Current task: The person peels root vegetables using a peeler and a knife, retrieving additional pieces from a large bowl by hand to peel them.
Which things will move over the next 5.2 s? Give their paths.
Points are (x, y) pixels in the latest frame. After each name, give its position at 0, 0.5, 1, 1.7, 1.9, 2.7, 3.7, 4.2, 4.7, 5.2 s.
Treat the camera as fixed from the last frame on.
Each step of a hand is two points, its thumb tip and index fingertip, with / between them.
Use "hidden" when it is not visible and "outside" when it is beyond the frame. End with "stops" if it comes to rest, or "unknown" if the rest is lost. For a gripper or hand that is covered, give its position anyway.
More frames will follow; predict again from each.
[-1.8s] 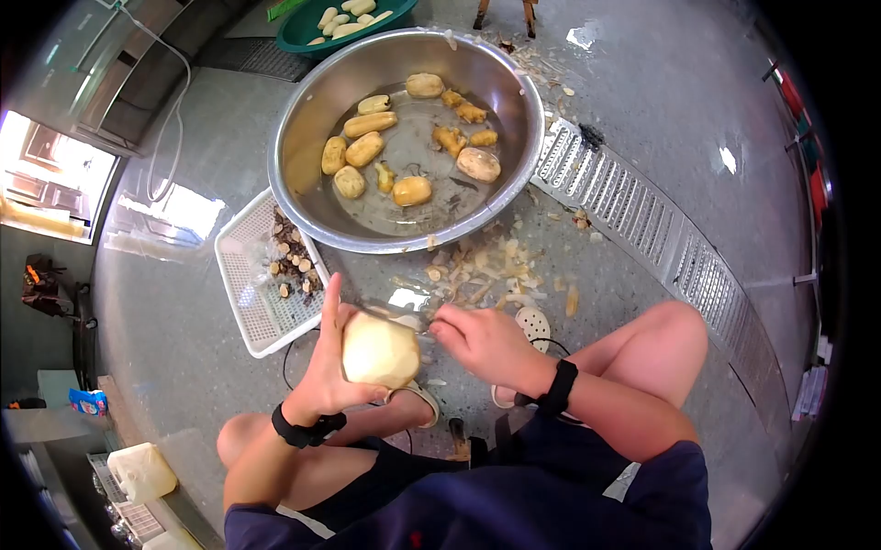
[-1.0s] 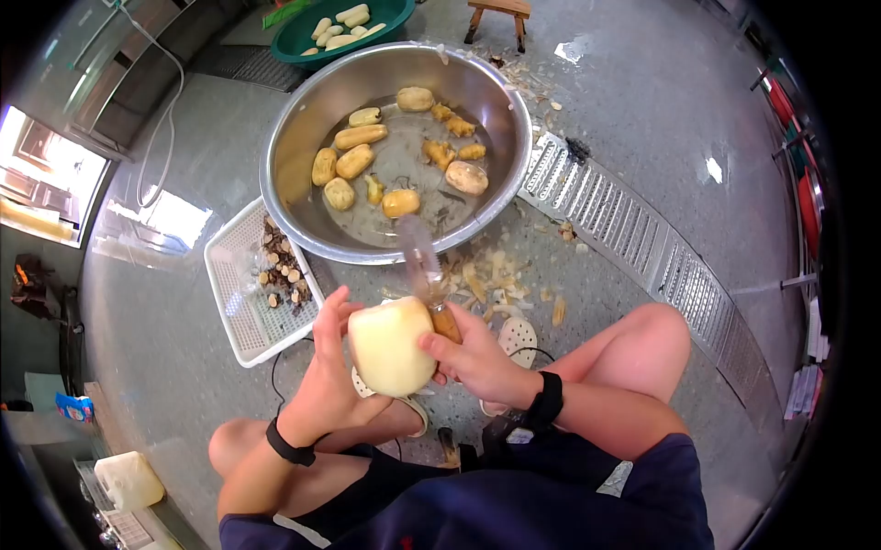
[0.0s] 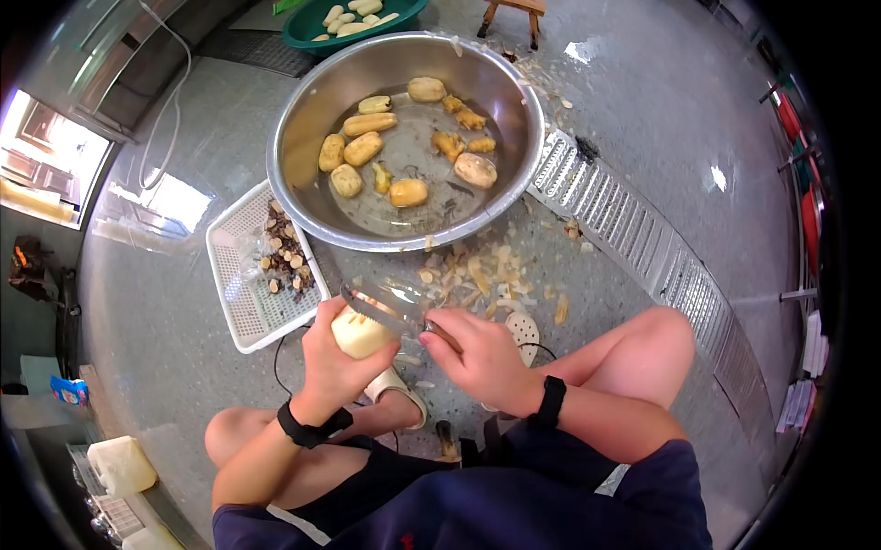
large pale lotus root: (365, 331) (370, 333) (350, 325) (364, 337) (330, 317) (389, 319) (376, 313) (378, 319) (390, 324) (414, 352)
metal peeler with wooden handle: (396, 319) (412, 320) (424, 285) (424, 348) (434, 296) (438, 299) (410, 317) (413, 316) (417, 305) (453, 307)
left hand: (397, 348)/(359, 300) (390, 356)/(360, 302) (373, 353)/(334, 286) (405, 361)/(325, 290) (355, 358)/(274, 269) (417, 370)/(379, 275) (404, 360)/(370, 276) (402, 363)/(370, 279) (405, 356)/(383, 287) (420, 404)/(411, 307)
right hand: (425, 340)/(430, 320) (437, 340)/(438, 317) (441, 320)/(432, 324) (433, 348)/(435, 362) (443, 306)/(433, 328) (449, 324)/(449, 290) (439, 335)/(452, 323) (435, 335)/(451, 329) (436, 322)/(454, 322) (461, 307)/(476, 315)

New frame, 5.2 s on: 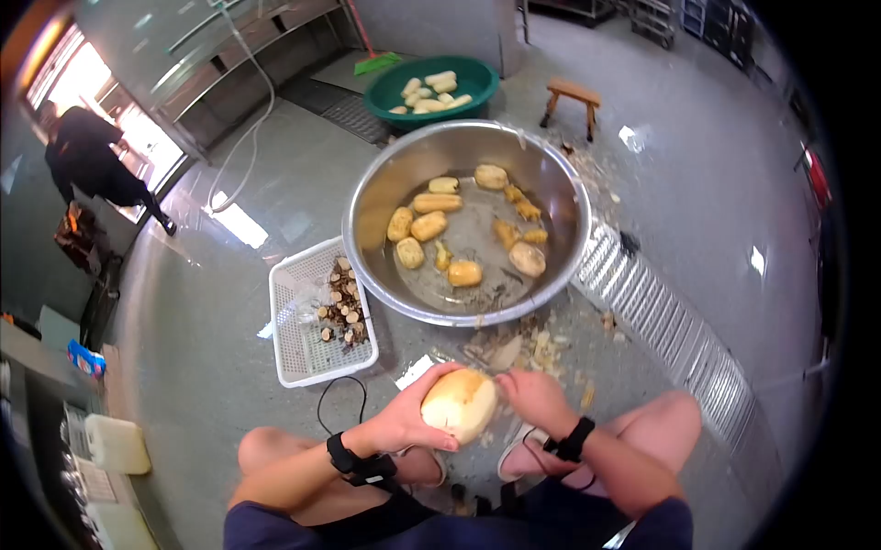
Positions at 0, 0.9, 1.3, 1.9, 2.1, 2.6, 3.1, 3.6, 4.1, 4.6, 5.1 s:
large pale lotus root: (458, 404) (424, 355) (401, 307) (416, 327) (420, 356) (414, 364) (422, 381) (440, 369) (419, 352) (422, 357) (424, 362)
metal peeler with wooden handle: (493, 377) (461, 366) (452, 311) (463, 319) (468, 327) (458, 351) (462, 381) (475, 320) (474, 341) (452, 347) (480, 321)
left hand: (457, 445)/(461, 369) (438, 396)/(422, 314) (423, 341)/(389, 272) (433, 362)/(409, 293) (421, 405)/(422, 310) (412, 392)/(419, 327) (399, 409)/(433, 346) (424, 395)/(441, 333) (423, 381)/(416, 320) (418, 378)/(423, 327) (436, 406)/(415, 322)
right hand: (499, 377)/(511, 386) (480, 387)/(489, 380) (472, 343)/(470, 354) (475, 344)/(481, 353) (481, 348)/(483, 364) (468, 376)/(473, 383) (469, 383)/(468, 401) (465, 354)/(462, 340) (478, 362)/(482, 365) (466, 371)/(474, 372) (473, 355)/(466, 366)

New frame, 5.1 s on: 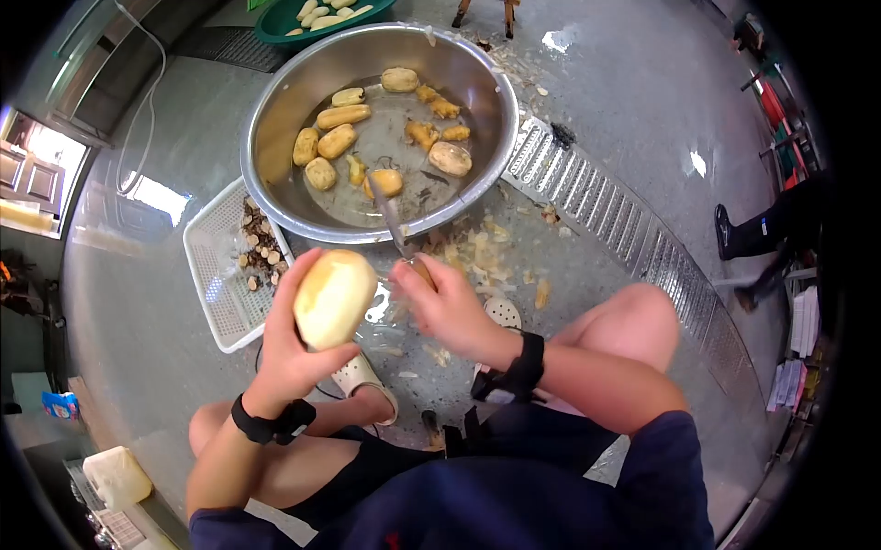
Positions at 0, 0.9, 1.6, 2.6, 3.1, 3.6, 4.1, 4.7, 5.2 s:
large pale lotus root: (335, 298) (305, 276) (313, 281) (344, 314) (320, 291) (285, 287) (293, 295) (284, 301) (319, 303)
metal peeler with wooden handle: (396, 232) (353, 265) (363, 271) (404, 267) (352, 299) (395, 254) (353, 299) (402, 243) (353, 317)
left hand: (361, 352)/(316, 249) (301, 304)/(314, 240) (280, 293)/(319, 255) (303, 338)/(351, 263) (292, 323)/(317, 250) (196, 287)/(300, 234) (220, 280)/(300, 243) (212, 313)/(298, 251) (297, 339)/(324, 262)
right hand: (395, 277)/(392, 290) (386, 305)/(393, 287) (391, 314)/(398, 289) (418, 288)/(421, 300) (383, 336)/(396, 313) (408, 289)/(414, 293) (384, 329)/(402, 300) (417, 280)/(423, 275) (393, 339)/(403, 311)

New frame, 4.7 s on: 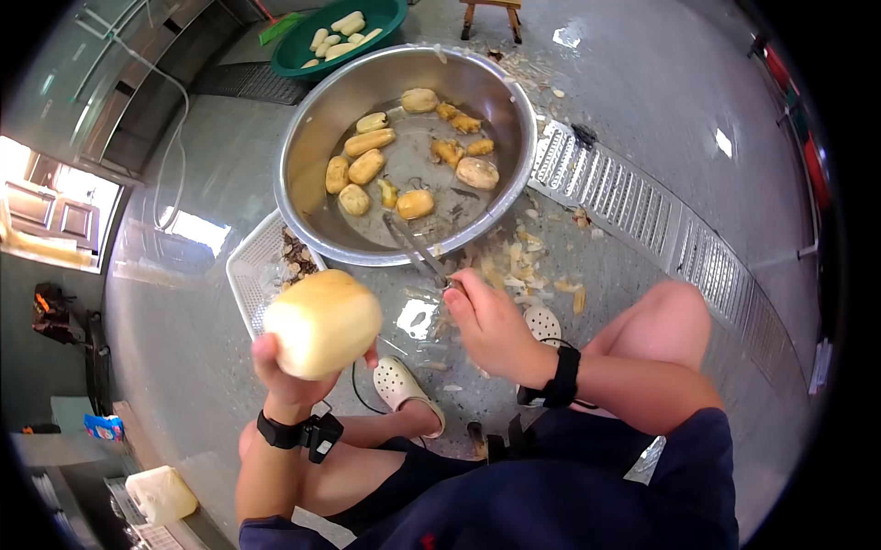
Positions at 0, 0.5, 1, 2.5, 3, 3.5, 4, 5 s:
large pale lotus root: (322, 324) (354, 324) (364, 321) (391, 338) (365, 343) (378, 339) (428, 378) (398, 364)
metal peeler with wooden handle: (428, 264) (386, 335) (402, 309) (434, 308) (431, 292) (403, 328) (451, 303) (463, 303)
left hand: (257, 337)/(333, 278) (335, 357)/(358, 287) (348, 343)/(364, 292) (382, 362)/(394, 312) (334, 371)/(365, 309) (374, 364)/(377, 300) (428, 421)/(423, 324) (410, 418)/(388, 310)
right hand: (445, 297)/(451, 292) (424, 353)/(432, 327) (431, 334)/(444, 322) (443, 321)/(452, 317) (438, 320)/(447, 315) (431, 348)/(446, 332) (466, 320)/(473, 328) (475, 310)/(481, 313)

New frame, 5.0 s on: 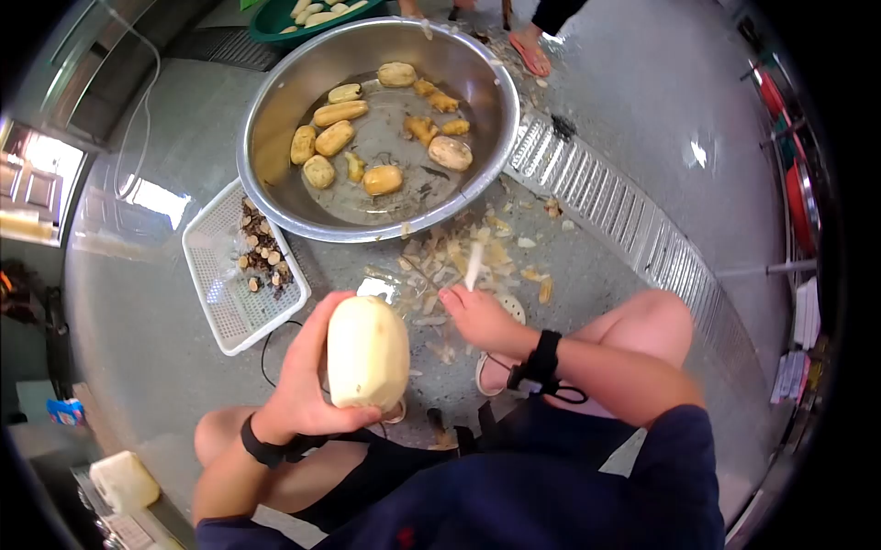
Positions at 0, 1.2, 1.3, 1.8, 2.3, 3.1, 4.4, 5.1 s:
large pale lotus root: (368, 355) (367, 327) (361, 318) (340, 304) (343, 306) (340, 307) (332, 352) (364, 337)
metal peeler with wooden handle: (432, 287) (399, 260) (395, 260) (359, 312) (371, 299) (408, 286) (367, 325) (401, 253)
left hand: (381, 416)/(356, 293) (404, 390)/(322, 263) (400, 370)/(316, 261) (376, 340)/(348, 283) (373, 329)/(338, 290) (357, 332)/(355, 279) (339, 402)/(337, 305) (379, 356)/(342, 279)
right hand: (445, 295)/(450, 299) (394, 312)/(386, 299) (395, 319)/(388, 284) (392, 336)/(400, 309) (398, 320)/(409, 322) (421, 290)/(424, 298) (405, 342)/(409, 322) (399, 318)/(385, 315)

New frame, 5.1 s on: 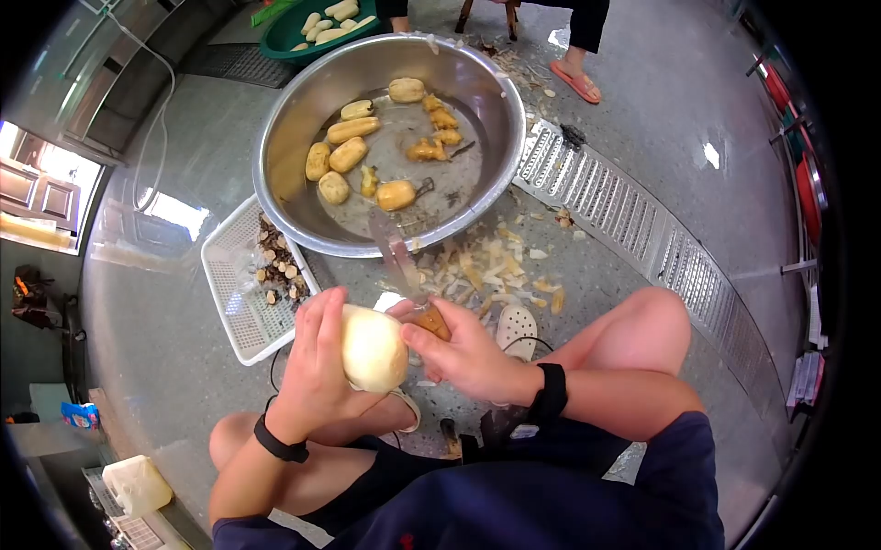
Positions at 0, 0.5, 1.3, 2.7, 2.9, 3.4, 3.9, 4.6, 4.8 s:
large pale lotus root: (369, 348) (354, 339) (359, 325) (365, 342) (367, 357) (368, 358) (345, 344) (364, 344) (354, 336)
metal peeler with wooden handle: (403, 269) (377, 328) (380, 332) (380, 321) (379, 331) (381, 325) (415, 321) (404, 304) (406, 294)
left hand: (385, 366)/(347, 294) (373, 356)/(335, 299) (382, 365)/(355, 297) (391, 371)/(368, 321) (383, 396)/(380, 342) (382, 402)/(381, 344) (383, 374)/(333, 307) (392, 368)/(345, 296) (388, 373)/(343, 289)
right hand: (401, 330)/(389, 327) (409, 346)/(416, 326) (415, 346)/(429, 330) (407, 349)/(424, 335) (409, 346)/(426, 330) (411, 343)/(424, 329) (427, 333)/(441, 331) (381, 326)/(404, 298) (390, 318)/(408, 297)

